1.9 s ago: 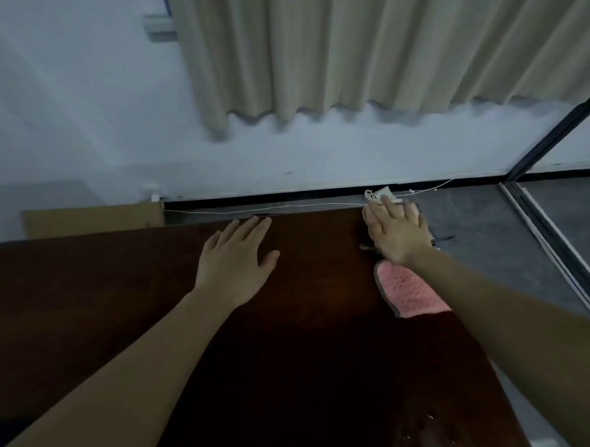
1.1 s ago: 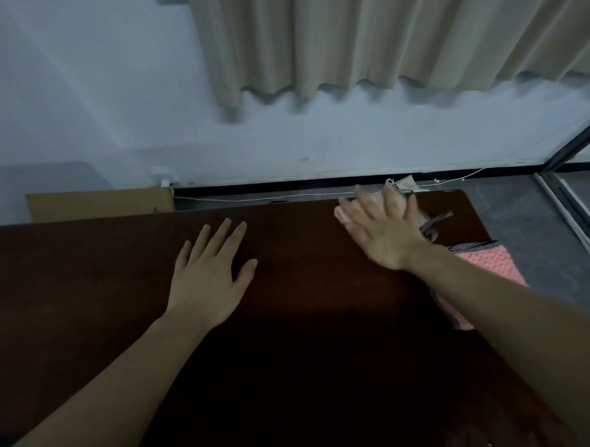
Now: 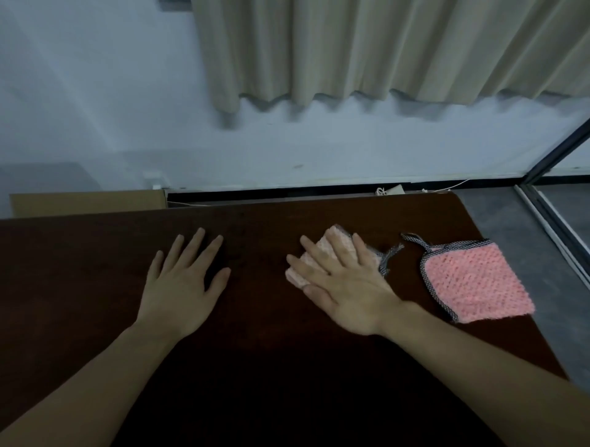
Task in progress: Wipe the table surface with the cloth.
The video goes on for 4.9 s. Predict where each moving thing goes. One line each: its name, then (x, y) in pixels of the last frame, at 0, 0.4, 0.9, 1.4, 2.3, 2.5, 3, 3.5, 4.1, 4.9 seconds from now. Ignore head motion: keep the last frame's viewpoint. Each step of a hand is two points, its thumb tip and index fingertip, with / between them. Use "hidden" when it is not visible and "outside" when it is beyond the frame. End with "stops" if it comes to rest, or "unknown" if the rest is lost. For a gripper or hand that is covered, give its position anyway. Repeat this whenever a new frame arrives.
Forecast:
pale pink cloth with gray trim: (334, 264) (314, 233) (307, 213) (300, 219) (241, 249) (239, 260) (231, 286) (238, 223) (236, 275) (210, 234)
left hand: (225, 266)/(218, 231) (224, 266)/(216, 231) (223, 265)/(215, 231) (223, 263)/(216, 230) (161, 274)/(159, 239) (163, 271)/(158, 237) (163, 274)/(157, 239) (163, 272)/(159, 239) (163, 272)/(158, 239) (95, 276)/(102, 242)
right hand: (305, 284)/(290, 252) (284, 242)/(275, 214) (276, 216)/(270, 192) (271, 225)/(262, 201) (209, 262)/(203, 235) (215, 279)/(198, 253) (201, 313)/(186, 280) (208, 229)/(197, 206) (211, 280)/(207, 246) (177, 234)/(179, 206)

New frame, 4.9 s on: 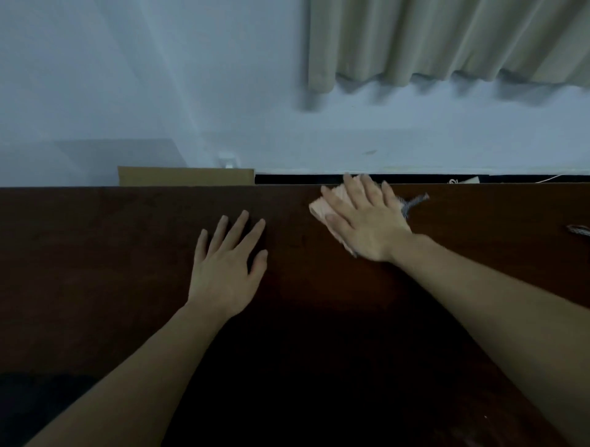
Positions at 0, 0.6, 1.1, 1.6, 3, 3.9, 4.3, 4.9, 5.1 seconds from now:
pale pink cloth with gray trim: (359, 214) (336, 225) (335, 279) (315, 218) (321, 224) (287, 267) (260, 259) (247, 270) (241, 250)
left hand: (263, 245)/(260, 214) (264, 246)/(260, 213) (262, 248)/(260, 215) (263, 248)/(259, 214) (264, 247)/(259, 216) (315, 252)/(295, 218) (288, 250)/(281, 214) (279, 269)/(282, 231) (267, 246)/(272, 211)
right hand: (329, 212)/(325, 183) (307, 226)/(301, 195) (309, 297)/(292, 264) (288, 220)/(284, 191) (292, 228)/(285, 198) (386, 233)/(367, 206) (329, 243)/(326, 212) (326, 246)/(324, 216) (324, 246)/(323, 216)

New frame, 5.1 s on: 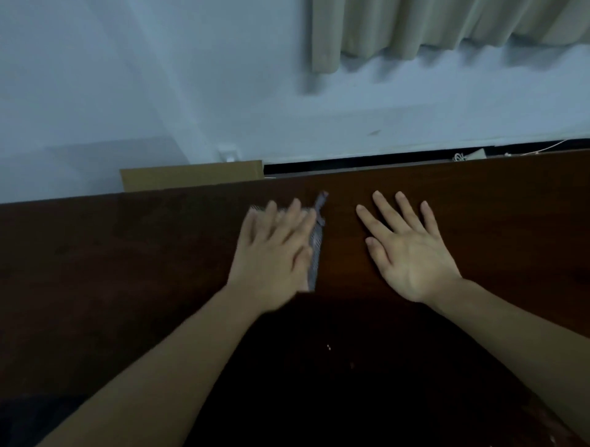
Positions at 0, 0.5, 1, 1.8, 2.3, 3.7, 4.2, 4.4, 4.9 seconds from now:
pale pink cloth with gray trim: (280, 247) (285, 269) (276, 238) (268, 270) (270, 257) (297, 293) (255, 233) (263, 296) (201, 211)
left hand: (308, 241)/(308, 204) (309, 277)/(320, 237) (303, 235)/(302, 198) (290, 279)/(304, 242) (298, 258)/(297, 219) (320, 291)/(315, 245) (287, 223)/(275, 189) (294, 296)/(294, 249) (229, 203)/(225, 171)
right hand: (370, 236)/(359, 204) (370, 235)/(360, 204) (371, 235)/(360, 205) (369, 235)/(360, 204) (369, 235)/(360, 204) (369, 236)/(361, 203) (369, 234)/(360, 203) (338, 231)/(332, 205) (292, 247)/(291, 216)

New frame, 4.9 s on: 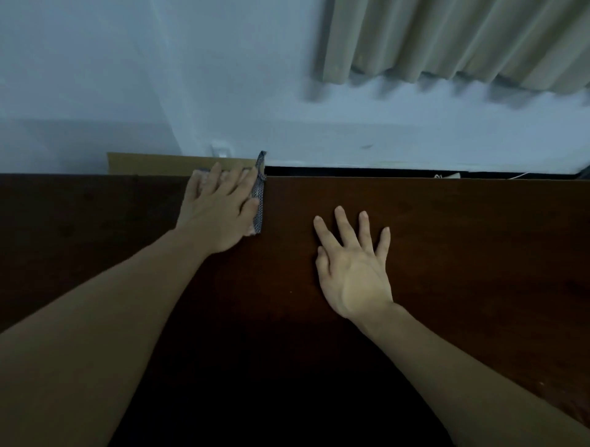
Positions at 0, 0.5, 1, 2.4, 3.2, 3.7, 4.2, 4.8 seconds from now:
pale pink cloth with gray trim: (223, 202) (211, 252) (225, 276) (227, 311) (195, 298) (192, 268) (180, 203) (151, 265)
left hand: (255, 196)/(251, 164) (234, 262)/(252, 226) (253, 277)/(264, 235) (261, 310)/(261, 265) (223, 305)/(237, 266) (225, 270)/(231, 228) (211, 200)/(211, 167) (179, 269)/(196, 226)
right hand: (322, 245)/(318, 214) (320, 246)/(316, 216) (320, 248)/(317, 217) (302, 252)/(317, 214) (300, 251)/(315, 213) (300, 252)/(317, 214) (299, 252)/(316, 214) (252, 252)/(266, 216)

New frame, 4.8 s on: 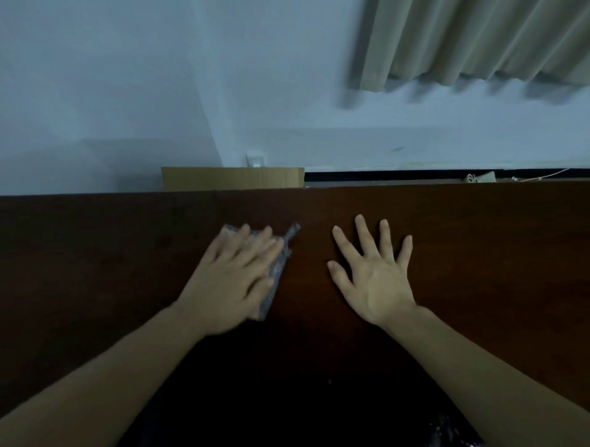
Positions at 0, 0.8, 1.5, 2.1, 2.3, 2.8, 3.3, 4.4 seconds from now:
pale pink cloth with gray trim: (245, 271) (206, 219) (214, 241) (221, 309) (223, 282) (233, 334) (199, 350) (156, 219)
left hand: (271, 274)/(279, 235) (232, 218)/(234, 186) (244, 240)/(249, 207) (250, 310)/(259, 267) (256, 274)/(251, 234) (265, 334)/(270, 284) (229, 357)/(239, 315) (183, 215)/(186, 184)
right hand: (330, 258)/(336, 224) (329, 259)/(335, 224) (329, 258)/(336, 224) (330, 258)/(336, 224) (329, 258)/(336, 223) (330, 259)/(335, 223) (269, 267)/(274, 226) (243, 267)/(263, 232)

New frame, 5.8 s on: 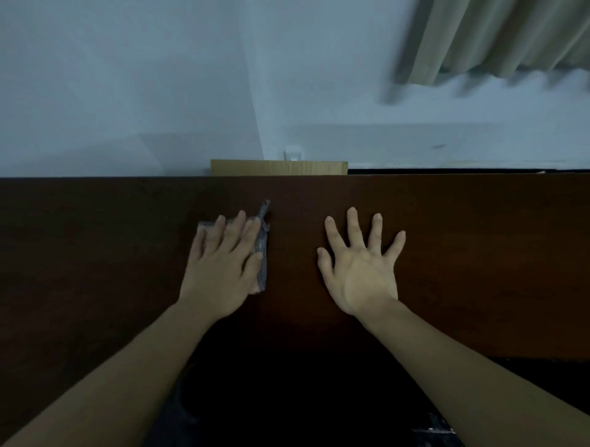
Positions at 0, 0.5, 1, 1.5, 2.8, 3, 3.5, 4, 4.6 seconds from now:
pale pink cloth with gray trim: (228, 257) (203, 298) (185, 329) (182, 206) (158, 231) (153, 281) (147, 251) (131, 270) (121, 290)
left hand: (258, 251)/(253, 214) (233, 301)/(240, 266) (211, 337)/(226, 299) (206, 201)/(207, 174) (184, 226)/(187, 195) (178, 280)/(189, 245) (173, 244)/(179, 210) (158, 270)/(176, 235) (136, 299)/(163, 269)
right hand: (322, 247)/(330, 215) (321, 247)/(331, 216) (288, 247)/(301, 221) (232, 254)/(249, 224) (230, 254)/(248, 222) (233, 255)/(250, 222) (236, 256)/(248, 222) (231, 255)/(249, 225) (183, 246)/(213, 217)

